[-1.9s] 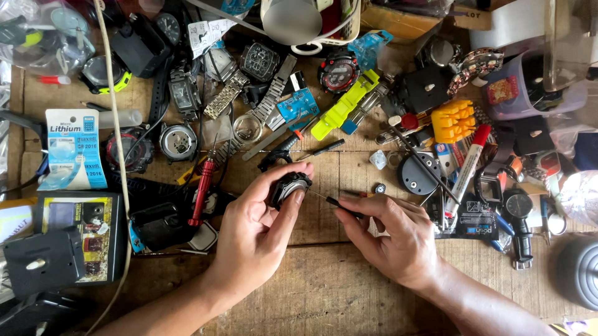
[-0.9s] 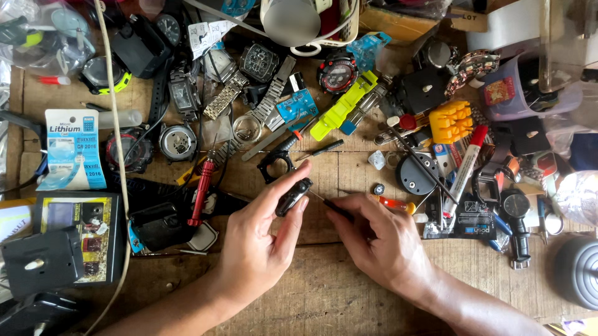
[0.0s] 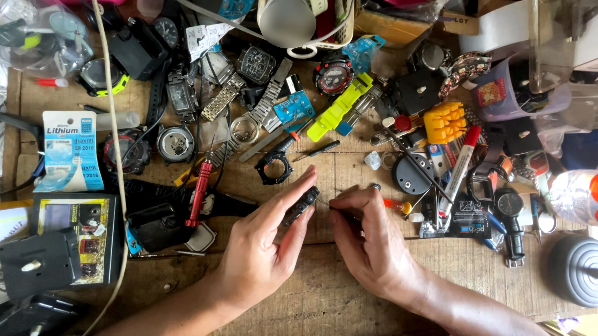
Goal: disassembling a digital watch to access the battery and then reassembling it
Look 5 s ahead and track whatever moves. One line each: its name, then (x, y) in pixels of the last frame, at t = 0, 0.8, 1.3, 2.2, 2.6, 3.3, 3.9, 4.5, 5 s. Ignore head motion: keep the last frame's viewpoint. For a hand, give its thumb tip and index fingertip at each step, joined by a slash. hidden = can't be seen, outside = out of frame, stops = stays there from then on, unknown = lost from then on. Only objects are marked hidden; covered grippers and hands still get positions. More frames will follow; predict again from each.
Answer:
black digital watch case: (302, 204) (321, 227) (332, 233) (292, 196) (298, 207) (304, 214) (306, 212) (312, 208) (303, 199)
small black precision screwdriver: (346, 215) (362, 205) (358, 202) (349, 204) (347, 215) (351, 225) (358, 207) stops
left hand: (308, 215)/(313, 175) (312, 232)/(332, 198) (323, 238)/(344, 202) (304, 206)/(306, 168) (308, 216)/(301, 193) (310, 224)/(309, 215) (310, 223)/(316, 181) (323, 222)/(329, 196) (314, 212)/(322, 195)
right hand: (336, 218)/(333, 205) (336, 215)/(329, 213) (342, 209)/(343, 214) (328, 207)/(342, 207) (324, 223)/(326, 205) (323, 217)/(328, 210) (325, 220)/(330, 194) (334, 213)/(333, 198) (336, 210)/(336, 201)

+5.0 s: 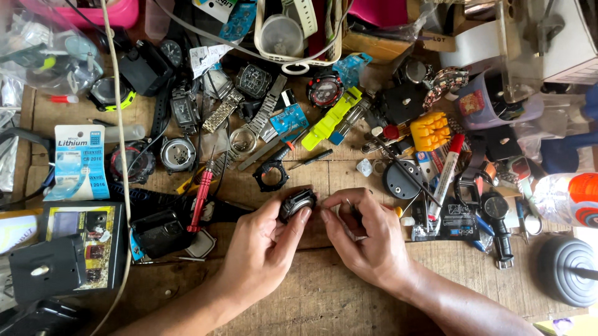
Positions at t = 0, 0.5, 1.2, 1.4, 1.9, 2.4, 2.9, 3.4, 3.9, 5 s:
black digital watch case: (297, 204) (309, 216) (316, 220) (315, 220) (293, 207) stops
small black precision screwdriver: (354, 213) (353, 214) (352, 210) (351, 210) (336, 208) (323, 213) (321, 215) (319, 217) (319, 217) (316, 221)
left hand: (308, 216)/(315, 201) (305, 232)/(313, 192) (313, 234)/(318, 190) (311, 234)/(317, 190) (301, 217)/(300, 182) (303, 217)/(300, 176) (301, 216)/(304, 182) stops
right hand: (329, 215)/(329, 207) (324, 221)/(327, 217) (326, 216)/(333, 220) (327, 217)/(332, 219) (338, 219)/(314, 198) (327, 223)/(322, 214) (328, 222)/(325, 220) (327, 226)/(323, 222) (325, 227)/(322, 223) (323, 232)/(321, 229)

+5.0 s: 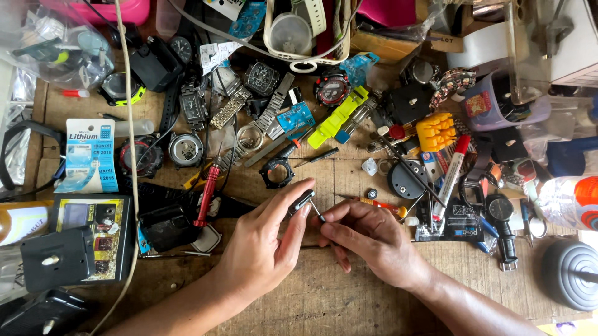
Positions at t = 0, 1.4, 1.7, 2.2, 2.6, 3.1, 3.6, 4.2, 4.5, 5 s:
black digital watch case: (300, 203) (318, 215) (323, 219) (328, 222) (333, 220) (330, 220) (326, 217) (326, 219) (327, 219) (321, 215)
small black precision screwdriver: (321, 218) (350, 212) (351, 211) stops
left hand: (305, 213)/(312, 182) (309, 227)/(321, 190) (314, 229)/(326, 194) (320, 231)/(332, 196) (323, 231)/(336, 199) (318, 229)/(332, 194) (312, 231)/(325, 191) (320, 232)/(328, 193) (318, 232)/(328, 194) (313, 225)/(323, 186)
right hand: (328, 229)/(325, 226) (336, 218)/(335, 220) (331, 217)/(328, 216) (335, 221)/(334, 220) (336, 222)/(343, 225) (336, 220)/(339, 220) (332, 219)/(336, 218) (333, 218)/(337, 217) (335, 219)/(338, 219) (337, 221)/(342, 217)

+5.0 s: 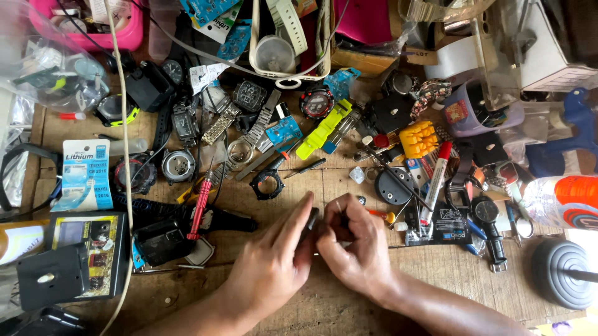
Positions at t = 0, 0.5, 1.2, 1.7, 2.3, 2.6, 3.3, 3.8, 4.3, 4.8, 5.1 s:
black digital watch case: (310, 224) (260, 195) (259, 194) (259, 194) (259, 194) (261, 195) (295, 218) (307, 222) (307, 223) (315, 228) (317, 229)
small black precision screwdriver: (344, 218) (329, 215) (329, 209) (327, 215) (325, 220) (327, 212) (341, 227) (356, 220) stops
left hand: (304, 234)/(311, 196) (272, 202)/(266, 169) (270, 199)/(267, 168) (270, 199)/(267, 168) (270, 198)/(268, 169) (273, 201)/(271, 171) (301, 227)/(309, 199) (312, 234)/(316, 212) (307, 236)/(306, 206) (312, 244)/(312, 209) (315, 245)/(314, 212)
right hand: (327, 229)/(331, 225) (316, 221)/(319, 209) (318, 214)/(319, 204) (318, 216)/(313, 208) (310, 225)/(310, 218) (315, 217)/(314, 208) (312, 241)/(321, 221) (329, 223)/(331, 211) (325, 225)/(330, 216) (325, 228)/(329, 225) (330, 228)/(332, 225)

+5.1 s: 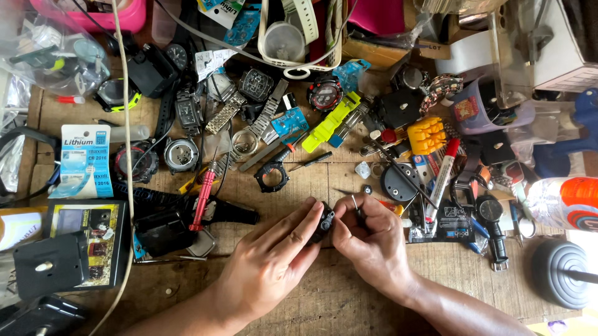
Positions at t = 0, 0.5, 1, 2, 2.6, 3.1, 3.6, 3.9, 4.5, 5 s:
black digital watch case: (322, 224) (324, 226) (278, 188) (287, 192) (305, 211) (311, 220) (307, 221) (306, 223) (287, 201) (291, 199)
small black precision screwdriver: (359, 214) (349, 215) (338, 205) (347, 205) (353, 213) (346, 219) (338, 214) (337, 211) (346, 202) (355, 202)
left hand: (319, 240)/(321, 208) (323, 243)/(322, 210) (290, 198)/(283, 174) (292, 206)/(288, 181) (311, 226)/(302, 214) (319, 238)/(307, 223) (317, 234)/(306, 224) (317, 235)/(303, 223) (298, 210)/(287, 202) (299, 209)/(292, 201)
right hand: (334, 223)/(336, 220) (336, 224)/(338, 225) (327, 218)/(334, 201) (332, 212)/(333, 199) (328, 216)/(334, 205) (316, 232)/(336, 211) (324, 223)/(333, 207) (323, 228)/(331, 207) (335, 205)/(339, 195) (340, 207)/(342, 194)

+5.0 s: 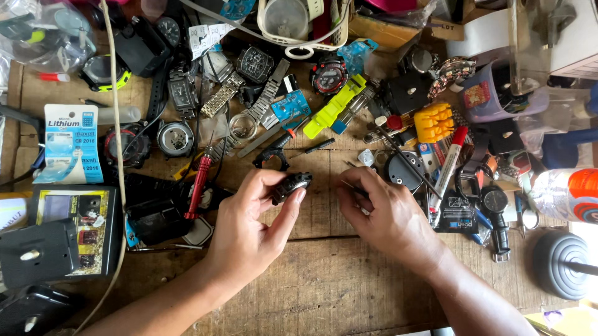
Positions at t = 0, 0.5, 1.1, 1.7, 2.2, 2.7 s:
small black precision screwdriver: (358, 191) (364, 189) (372, 188) (357, 196) (347, 208) (355, 211)
left hand: (300, 198)/(292, 189) (288, 212)/(296, 193) (309, 205)/(297, 176) (295, 201)/(303, 159) (301, 203)/(309, 162) (304, 212)/(311, 168)
right hand: (342, 196)/(344, 183) (344, 194)/(345, 185) (352, 192)/(353, 183) (349, 207)/(346, 183) (341, 213)/(341, 193) (338, 214)/(339, 194)

